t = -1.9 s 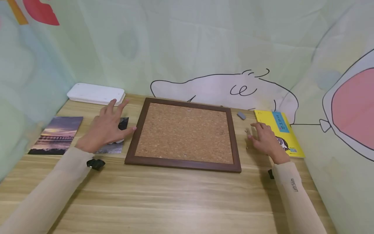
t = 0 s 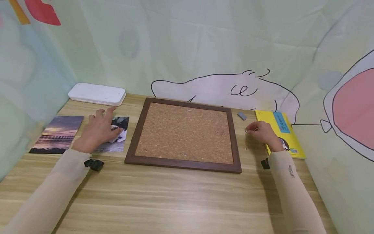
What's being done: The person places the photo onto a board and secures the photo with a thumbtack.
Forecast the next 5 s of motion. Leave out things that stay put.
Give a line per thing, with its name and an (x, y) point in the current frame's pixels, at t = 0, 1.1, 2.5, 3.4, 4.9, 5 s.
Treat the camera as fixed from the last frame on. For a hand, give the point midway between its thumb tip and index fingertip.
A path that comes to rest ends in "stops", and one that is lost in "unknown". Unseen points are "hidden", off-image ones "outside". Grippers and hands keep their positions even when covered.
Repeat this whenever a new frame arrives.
cat photo: (114, 135) (114, 132) (122, 127) (139, 127) (155, 125) (156, 126)
small metal thumbtack: (246, 131) (245, 132) (241, 126) (225, 125) (214, 120) (214, 120)
left hand: (113, 118) (102, 116) (110, 110) (127, 111) (142, 111) (143, 112)
right hand: (238, 131) (237, 132) (234, 126) (220, 125) (208, 120) (207, 120)

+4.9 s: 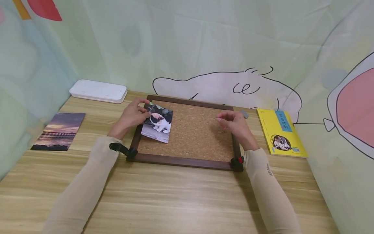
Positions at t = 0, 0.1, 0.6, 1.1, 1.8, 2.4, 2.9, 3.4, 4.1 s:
small metal thumbtack: (216, 118) (216, 118) (210, 118) (207, 118) (205, 119) (201, 116) (188, 111) (177, 109) (166, 112)
left hand: (144, 109) (145, 109) (146, 111) (147, 112) (147, 112) (147, 113) (148, 113) (149, 115) (150, 115)
right hand: (210, 118) (209, 118) (203, 117) (201, 118) (199, 119) (195, 116) (182, 110) (170, 110) (160, 114)

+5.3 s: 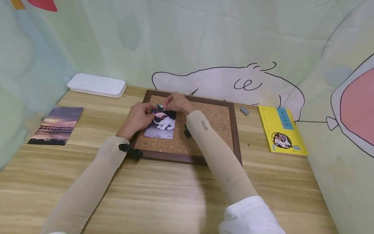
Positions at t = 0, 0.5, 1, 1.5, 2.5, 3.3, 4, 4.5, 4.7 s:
right hand: (159, 109) (158, 109) (158, 109) (159, 110) (160, 109) (162, 106) (160, 109) (163, 107) (170, 107)

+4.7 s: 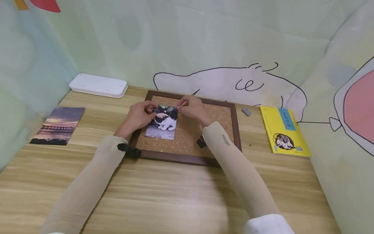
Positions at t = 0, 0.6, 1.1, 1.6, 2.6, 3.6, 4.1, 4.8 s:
sunset pier photo: (58, 126) (58, 126) (58, 126) (58, 126) (62, 126) (66, 126) (73, 126) (73, 126)
left hand: (149, 110) (128, 109) (103, 104) (75, 108) (55, 119) (59, 119) (59, 118) (63, 118)
right hand: (171, 107) (205, 112) (223, 119) (237, 127) (244, 142) (240, 144) (241, 142) (241, 141)

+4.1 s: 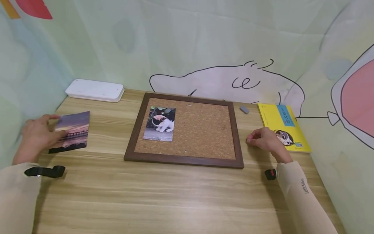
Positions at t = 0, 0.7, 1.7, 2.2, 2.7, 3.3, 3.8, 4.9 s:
sunset pier photo: (70, 132) (70, 131) (94, 121) (108, 117) (126, 115) (147, 116) (162, 120) (182, 122)
small metal thumbtack: (247, 141) (247, 141) (245, 135) (243, 133) (238, 129) (235, 127) stops
left hand: (57, 124) (60, 124) (82, 113) (95, 108) (114, 106) (135, 107) (148, 112) (167, 112)
right hand: (240, 141) (239, 140) (238, 135) (235, 132) (231, 129) (227, 126) stops

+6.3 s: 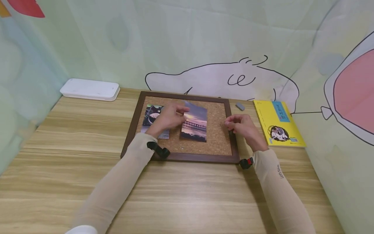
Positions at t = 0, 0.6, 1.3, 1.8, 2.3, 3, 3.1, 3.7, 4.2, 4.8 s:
sunset pier photo: (195, 122) (201, 124) (208, 125) (211, 126) stops
small metal thumbtack: (226, 123) (224, 123) (225, 123) (224, 123) (222, 117) (216, 113) (215, 114) (211, 116) stops
left hand: (181, 114) (187, 116) (194, 118) (197, 118) stops
right hand: (218, 123) (217, 123) (217, 123) (217, 123) (215, 117) (209, 114) (208, 114) (205, 116) stops

